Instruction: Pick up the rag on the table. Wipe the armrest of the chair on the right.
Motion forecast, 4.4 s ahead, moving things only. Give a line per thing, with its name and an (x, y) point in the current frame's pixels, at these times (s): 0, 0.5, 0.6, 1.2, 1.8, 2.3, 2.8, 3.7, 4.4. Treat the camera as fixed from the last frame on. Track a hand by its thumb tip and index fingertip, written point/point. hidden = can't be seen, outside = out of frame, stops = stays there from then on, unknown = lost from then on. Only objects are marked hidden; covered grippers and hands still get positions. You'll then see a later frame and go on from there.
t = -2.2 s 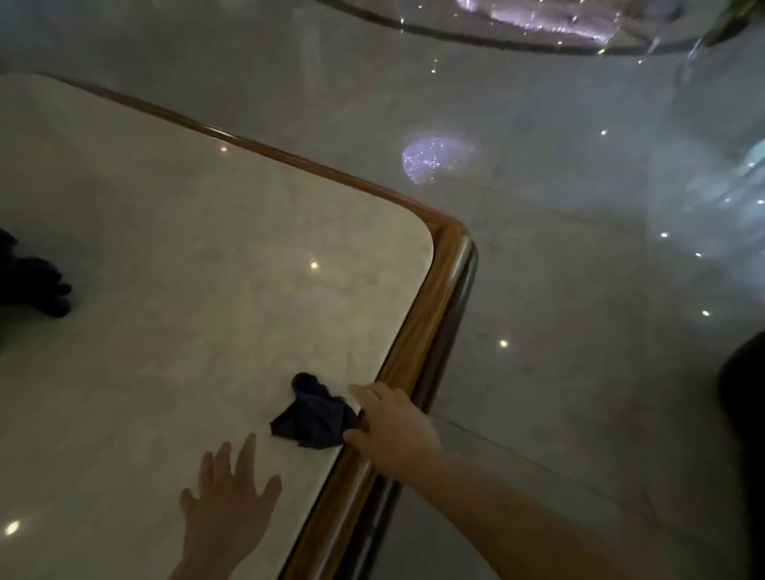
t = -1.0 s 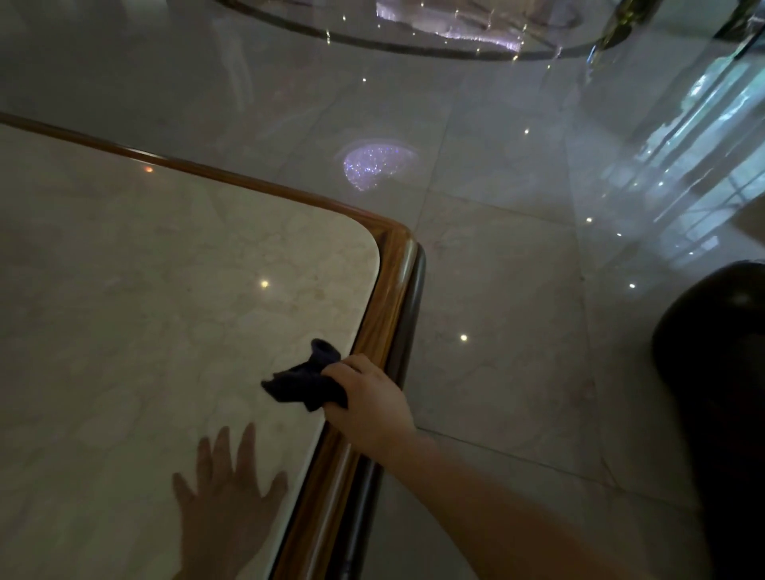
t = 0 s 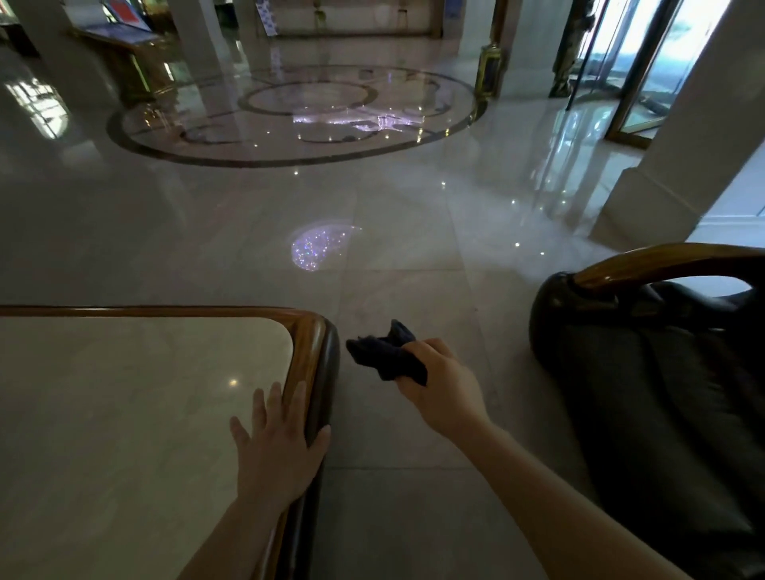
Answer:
dark navy rag: (390, 354) (475, 398) (496, 421) outside outside outside outside outside outside
left hand: (324, 422)/(295, 380) (393, 441)/(376, 379) (410, 446)/(393, 385) (630, 569)/(610, 474) outside outside outside outside outside
right hand: (397, 377)/(395, 358) (479, 427)/(484, 397) (495, 452)/(505, 421) outside outside outside outside outside outside

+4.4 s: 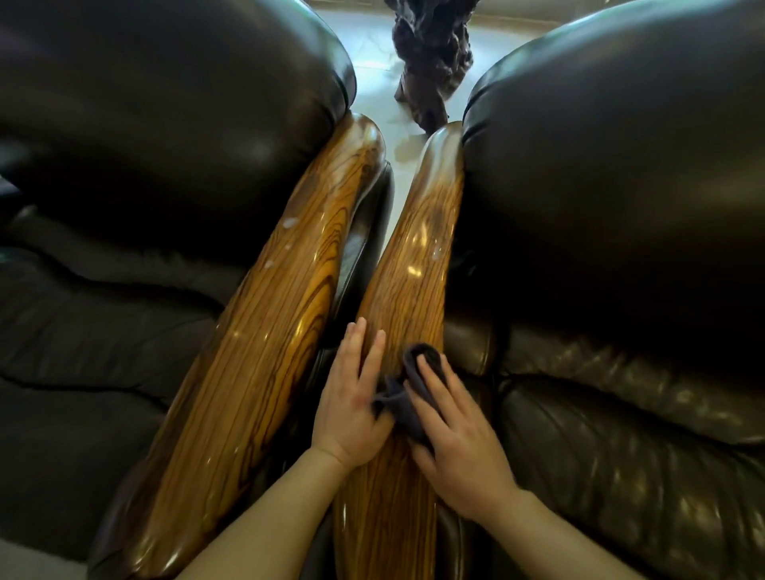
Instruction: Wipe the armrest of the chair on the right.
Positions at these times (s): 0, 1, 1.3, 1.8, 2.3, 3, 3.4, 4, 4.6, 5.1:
dark navy rag: (410, 390) (425, 292) (424, 286) (419, 232) (426, 187) (408, 200) (411, 289) (409, 393) (355, 358) (372, 295)
left hand: (398, 392)/(381, 331) (394, 293)/(378, 259) (386, 293)/(384, 266) (395, 294)/(389, 266) (395, 295)/(387, 266) (392, 296)/(388, 271) (391, 298)/(388, 268) (374, 323)/(375, 299) (286, 366)/(273, 317) (273, 345)/(263, 306)
right hand: (411, 436)/(405, 375) (418, 307)/(428, 266) (429, 314)/(418, 275) (413, 253)/(417, 215) (416, 198)/(431, 168) (407, 215)/(407, 189) (413, 317)/(407, 271) (397, 435)/(413, 370) (346, 393)/(357, 338) (358, 326)/(368, 283)

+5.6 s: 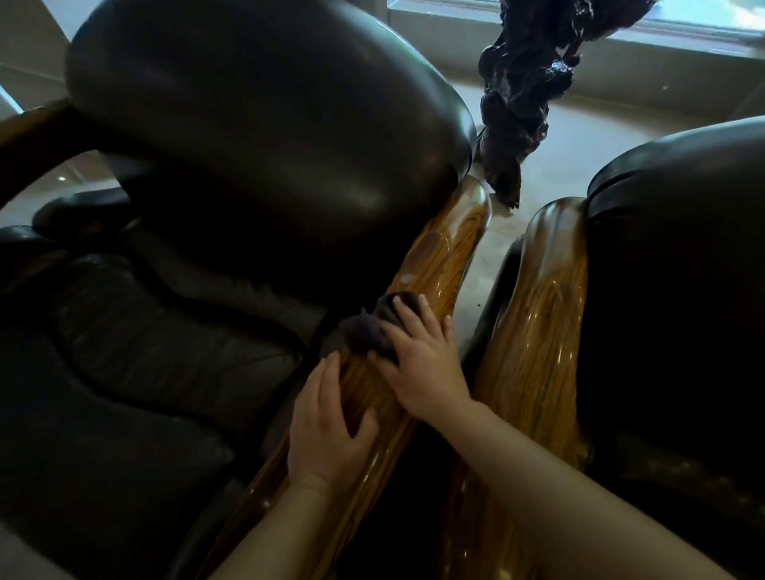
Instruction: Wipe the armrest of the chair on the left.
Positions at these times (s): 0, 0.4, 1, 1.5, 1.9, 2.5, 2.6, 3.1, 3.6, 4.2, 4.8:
dark navy rag: (382, 325) (375, 331) (371, 386) (384, 359) (412, 284) (404, 262) (389, 317) (429, 246) (428, 251) (412, 249) (364, 325)
left hand: (371, 408)/(335, 353) (351, 393)/(337, 345) (360, 408)/(354, 356) (351, 402)/(343, 359) (355, 398)/(352, 359) (353, 400)/(352, 360) (353, 402)/(352, 363) (354, 399)/(354, 361) (353, 400)/(354, 360) (360, 404)/(351, 359) (368, 444)/(370, 389)
right hand: (371, 349)/(375, 311) (373, 353)/(376, 320) (373, 426)/(365, 382) (391, 382)/(374, 344) (411, 296)/(412, 263) (405, 279)/(401, 254) (394, 337)/(382, 306) (428, 249)/(435, 231) (408, 263)/(419, 240) (405, 269)/(400, 252) (359, 345)/(352, 330)

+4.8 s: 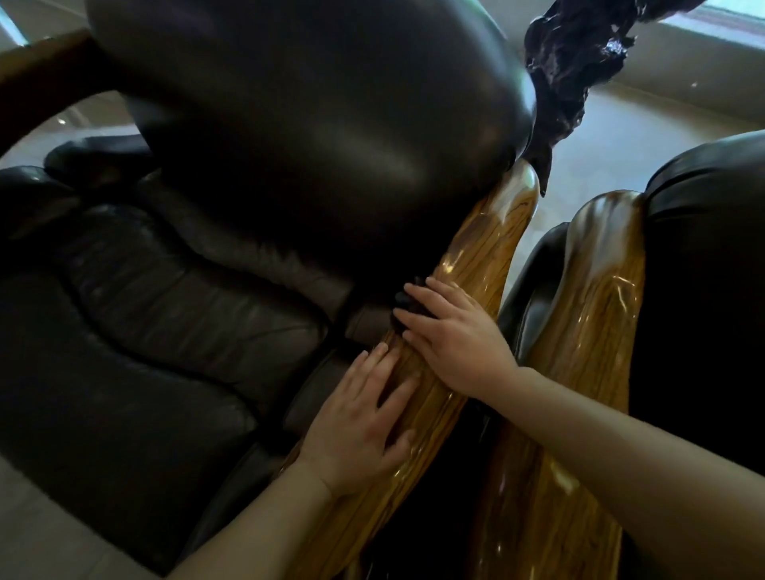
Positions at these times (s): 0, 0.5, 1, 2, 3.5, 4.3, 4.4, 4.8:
dark navy rag: (412, 306) (390, 359) (364, 412) (415, 332) (403, 346) (303, 529) (253, 571) outside
left hand: (411, 429)/(415, 373) (361, 501)/(366, 432) (339, 518)/(342, 457) (348, 517)/(341, 447) (352, 524)/(342, 451) outside outside outside
right hand: (408, 327)/(397, 310) (383, 392)/(373, 366) (358, 452)/(346, 412) (408, 351)/(400, 331) (395, 368)/(390, 342) (313, 555)/(287, 519) outside/(231, 562) outside

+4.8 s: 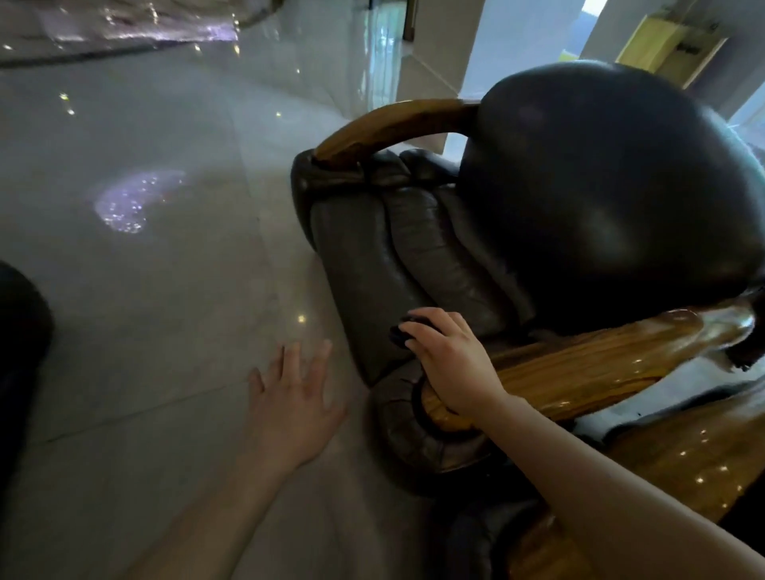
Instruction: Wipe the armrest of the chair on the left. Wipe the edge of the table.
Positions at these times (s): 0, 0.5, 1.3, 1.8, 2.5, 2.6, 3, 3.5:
dark navy rag: (410, 334) (111, 385) outside outside outside outside outside outside
left hand: (346, 392)/(322, 340) (4, 491)/outside outside unknown
right hand: (411, 343)/(402, 327) (106, 390)/(99, 368) outside outside outside outside outside outside

